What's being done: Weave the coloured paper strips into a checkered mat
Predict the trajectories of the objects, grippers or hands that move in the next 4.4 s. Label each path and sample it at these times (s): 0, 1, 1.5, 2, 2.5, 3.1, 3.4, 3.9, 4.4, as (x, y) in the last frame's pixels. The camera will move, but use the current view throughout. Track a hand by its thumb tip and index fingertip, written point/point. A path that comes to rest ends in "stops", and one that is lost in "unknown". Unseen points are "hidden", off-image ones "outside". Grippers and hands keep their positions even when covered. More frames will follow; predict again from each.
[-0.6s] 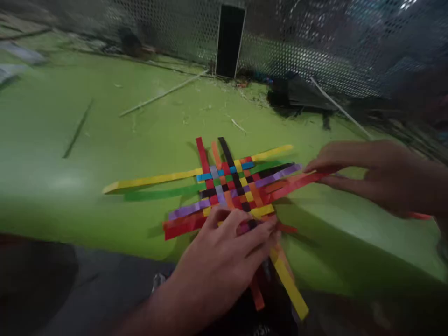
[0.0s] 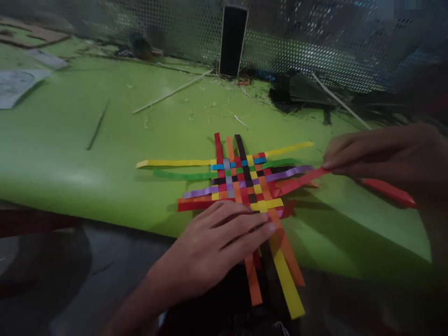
woven mat of coloured paper strips: (242, 183) hidden (234, 189) (231, 181) (222, 176) (221, 179) (222, 179) (220, 180) (225, 178)

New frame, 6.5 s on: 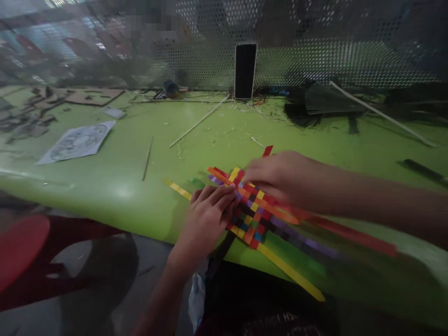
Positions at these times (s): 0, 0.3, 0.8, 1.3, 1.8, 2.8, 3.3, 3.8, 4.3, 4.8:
woven mat of coloured paper strips: (249, 205) (250, 204) (249, 200) (247, 202) (247, 204) (245, 205) (255, 220) (269, 216) (271, 221) (272, 220)
left hand: (232, 202)/(238, 194) (232, 202)/(239, 194) (232, 203)/(238, 197) (230, 202)/(236, 199) (231, 203)/(236, 200) (210, 168)/(204, 154) (221, 171)/(216, 157) (240, 181)/(251, 164) (259, 206)/(265, 206) (259, 210)/(266, 207)

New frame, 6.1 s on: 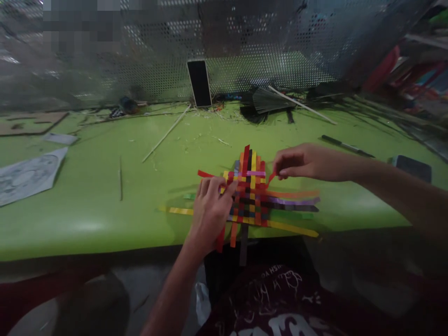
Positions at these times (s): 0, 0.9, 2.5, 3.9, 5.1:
woven mat of coloured paper strips: (244, 197) (247, 198) (209, 173) (237, 195) (238, 199)
left hand: (228, 192)/(236, 182) (252, 204)/(258, 191) unknown
right hand: (278, 177)/(273, 176) (269, 183)/(267, 184) (294, 157)/(278, 166) (248, 183)/(246, 185) (258, 194)/(246, 189)

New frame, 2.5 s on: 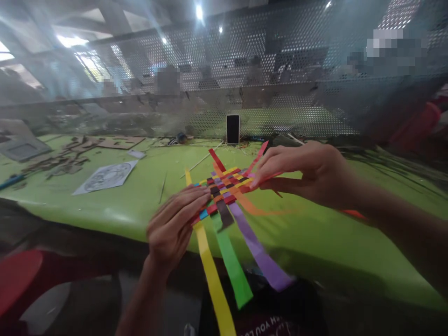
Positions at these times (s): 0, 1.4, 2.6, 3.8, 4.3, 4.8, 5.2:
woven mat of coloured paper strips: (221, 189) (244, 221) (244, 224) stops
right hand: (262, 189)/(254, 192) (256, 213)/(254, 215) (262, 224)/(252, 218) (268, 227)/(263, 227) (272, 227)/(265, 229) (268, 223)/(264, 221) (260, 219)/(260, 218)

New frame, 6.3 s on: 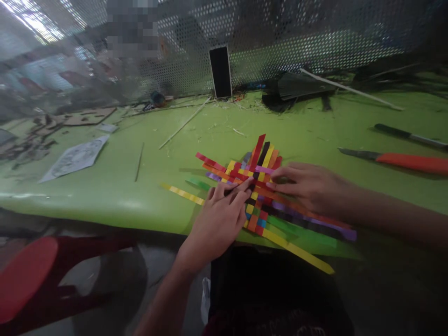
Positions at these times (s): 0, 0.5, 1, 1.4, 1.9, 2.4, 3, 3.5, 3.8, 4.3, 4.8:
left hand: (243, 205)/(252, 193) (243, 203)/(251, 196) (243, 203)/(251, 194) (243, 203)/(250, 199) (242, 204)/(251, 195) (242, 203)/(251, 195) (242, 204)/(251, 195) (241, 202)/(249, 196) (241, 203)/(251, 195) (241, 204)/(250, 196) (257, 207)/(264, 198)
right hand: (281, 192)/(268, 193) (277, 190)/(273, 195) (275, 187)/(273, 194) (268, 186)/(263, 188) (262, 187)/(260, 185) (262, 185)/(255, 184) (263, 185)/(254, 186) (262, 185)/(252, 184) (267, 183)/(258, 180) (290, 194)/(268, 192) (289, 199)/(276, 200)

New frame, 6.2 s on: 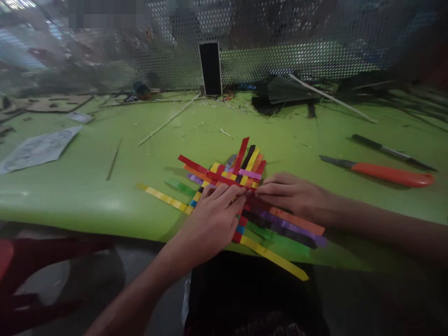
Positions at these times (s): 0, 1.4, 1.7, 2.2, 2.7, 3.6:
left hand: (233, 209)/(246, 199) (237, 208)/(243, 206) (240, 207)/(243, 204) stops
right hand: (275, 207)/(251, 204) (267, 174)/(250, 180) (238, 184)/(234, 180) (252, 184)/(255, 178) (252, 189)/(255, 189) (245, 186)/(246, 191)

